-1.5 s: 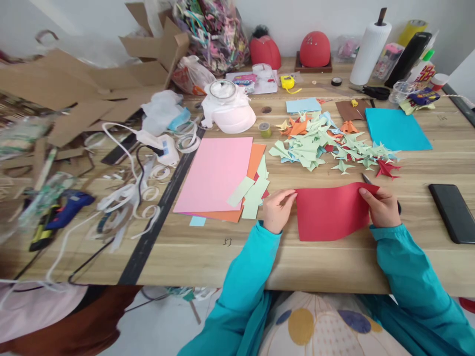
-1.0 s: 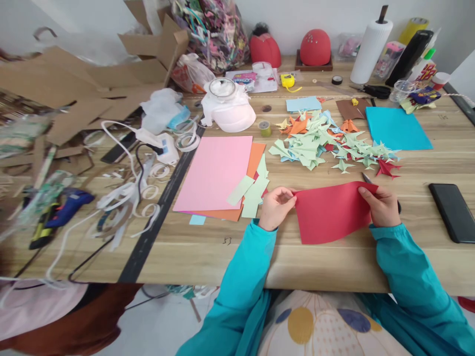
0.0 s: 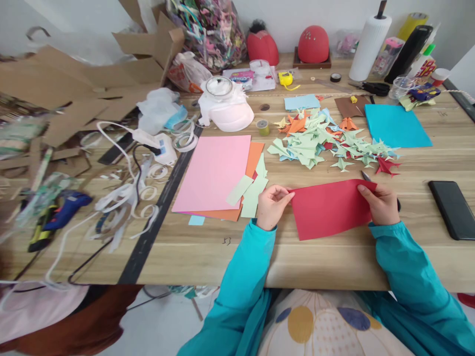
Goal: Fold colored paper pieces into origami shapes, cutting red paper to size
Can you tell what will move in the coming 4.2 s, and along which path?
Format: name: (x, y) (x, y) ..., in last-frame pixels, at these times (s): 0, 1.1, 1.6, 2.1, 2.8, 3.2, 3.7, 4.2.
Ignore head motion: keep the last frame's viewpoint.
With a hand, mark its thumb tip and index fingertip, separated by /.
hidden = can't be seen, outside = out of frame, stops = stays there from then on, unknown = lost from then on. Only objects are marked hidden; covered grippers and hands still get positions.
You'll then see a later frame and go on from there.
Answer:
red paper sheet: (331, 210) (329, 209) (330, 206) (329, 207) (327, 209) (327, 211) (332, 207) (315, 190)
left hand: (296, 194)/(288, 196) (291, 188)/(285, 188) (292, 188)/(286, 184) (292, 189)/(291, 187) (287, 188)/(288, 188) (289, 189)/(289, 188) (300, 192)/(301, 191) (285, 185)/(286, 183)
right hand: (358, 187)/(357, 185) (356, 187)/(354, 186) (357, 185)/(356, 184) (356, 186)/(355, 185) (363, 183)/(363, 187) (364, 183)/(364, 183) (371, 180)/(370, 180) (347, 193)/(345, 196)

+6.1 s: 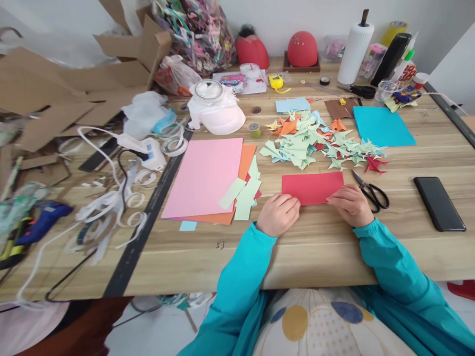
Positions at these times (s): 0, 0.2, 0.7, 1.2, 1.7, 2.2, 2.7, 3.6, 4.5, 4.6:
red paper sheet: (312, 188) (315, 187) (305, 194) (300, 193) (297, 196) (309, 201) (312, 177) (309, 185) (322, 202) (323, 203)
left hand: (299, 209)/(303, 207) (280, 206)/(287, 203) (311, 214)/(316, 211) (307, 212)/(307, 213) (298, 213)/(302, 210) (265, 202)/(250, 184) (309, 185)/(303, 176) (306, 188)/(300, 179) (311, 202)/(314, 196) (314, 204)/(315, 195)
right hand: (333, 202)/(325, 203) (338, 199)/(330, 199) (326, 209)/(320, 210) (325, 212)/(320, 213) (327, 212)/(324, 203) (343, 197)/(335, 194) (340, 192)/(336, 189) (335, 194)/(333, 190) (353, 191)/(349, 188) (353, 192)/(349, 189)

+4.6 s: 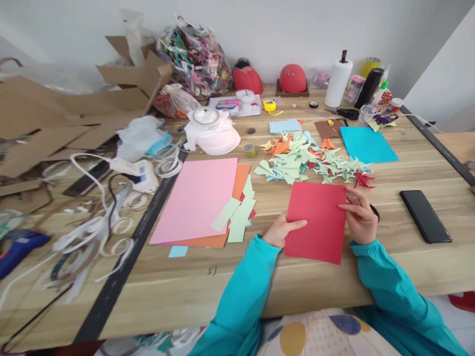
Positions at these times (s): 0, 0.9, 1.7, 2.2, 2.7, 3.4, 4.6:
red paper sheet: (316, 222) (315, 227) (318, 223) (319, 220) (291, 196) (280, 194) (276, 193)
black-handled scissors: (375, 212) (375, 212) (375, 212) (375, 212) (356, 204) (349, 211) (331, 226)
left hand: (307, 223)/(308, 213) (309, 222)/(309, 211) (312, 223)/(313, 212) (315, 227)/(313, 212) (289, 204)/(284, 192) (276, 198)/(270, 189) (271, 196)/(268, 189)
right hand: (344, 209)/(339, 207) (345, 209)/(345, 196) (338, 209)/(336, 206) (337, 208)/(336, 204) (360, 211)/(360, 202) (356, 214)/(338, 201) (345, 219)/(318, 226)

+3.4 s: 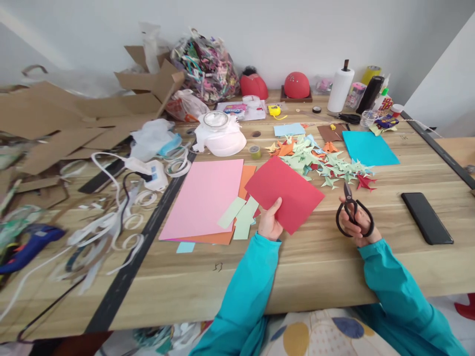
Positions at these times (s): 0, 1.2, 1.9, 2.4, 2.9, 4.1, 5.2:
black-handled scissors: (351, 209) (334, 222) (335, 224) (334, 224) (328, 226) (326, 227) (327, 220)
left hand: (281, 197)/(274, 189) (276, 195)/(272, 189) (281, 202)/(278, 191) (281, 198)/(276, 188) (274, 193)/(269, 188) (268, 194)/(268, 193) (270, 194)/(269, 193)
right hand: (357, 212)/(340, 201) (347, 217)/(321, 224) (348, 221)/(319, 205) (347, 224)/(318, 213) (339, 227)/(314, 213) (339, 222)/(311, 215) (341, 217)/(313, 213)

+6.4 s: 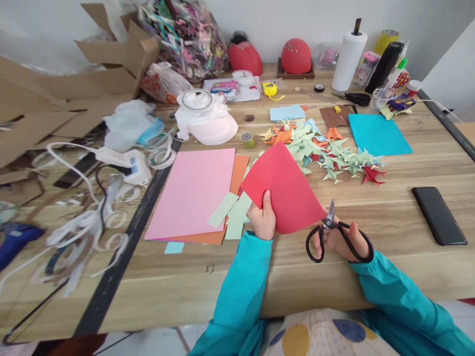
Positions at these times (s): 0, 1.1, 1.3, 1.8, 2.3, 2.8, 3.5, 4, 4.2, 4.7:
red paper sheet: (283, 190) (282, 188) (282, 188) (281, 187) (286, 193) (285, 192) (291, 197) (286, 194) stops
right hand: (353, 222)/(314, 213) (358, 221)/(314, 211) (358, 221)/(314, 211) (360, 221)/(314, 207) (354, 224)/(311, 222) (357, 220)/(314, 214) (355, 220)/(315, 229) (360, 219)/(314, 213) (360, 219)/(314, 212) (357, 221)/(317, 228)

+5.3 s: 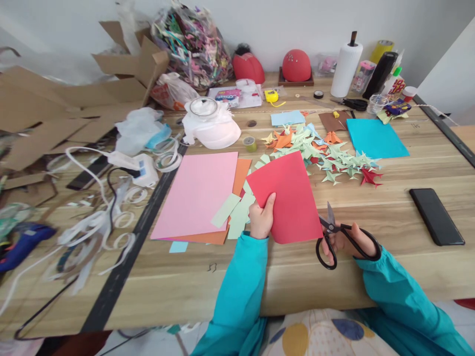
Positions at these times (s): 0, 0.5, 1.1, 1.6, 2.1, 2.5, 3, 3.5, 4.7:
red paper sheet: (287, 199) (290, 200) (295, 201) (294, 199) (294, 199) (292, 199) (294, 200) (300, 205) (301, 217)
left hand: (273, 194)/(273, 194) (277, 194)/(277, 195) (281, 197)/(279, 195) (279, 197)/(277, 195) (278, 197)/(276, 195) (278, 196)/(277, 195) (278, 196)/(277, 195) (285, 199)/(284, 199) (283, 196)/(280, 191)
right hand: (353, 222)/(321, 242) (352, 224)/(318, 231) (355, 219)/(316, 216) (357, 214)/(316, 220) (360, 215)/(317, 217) (359, 216)/(318, 222) (361, 214)/(317, 213) (360, 215)/(318, 212) (359, 218)/(320, 212)

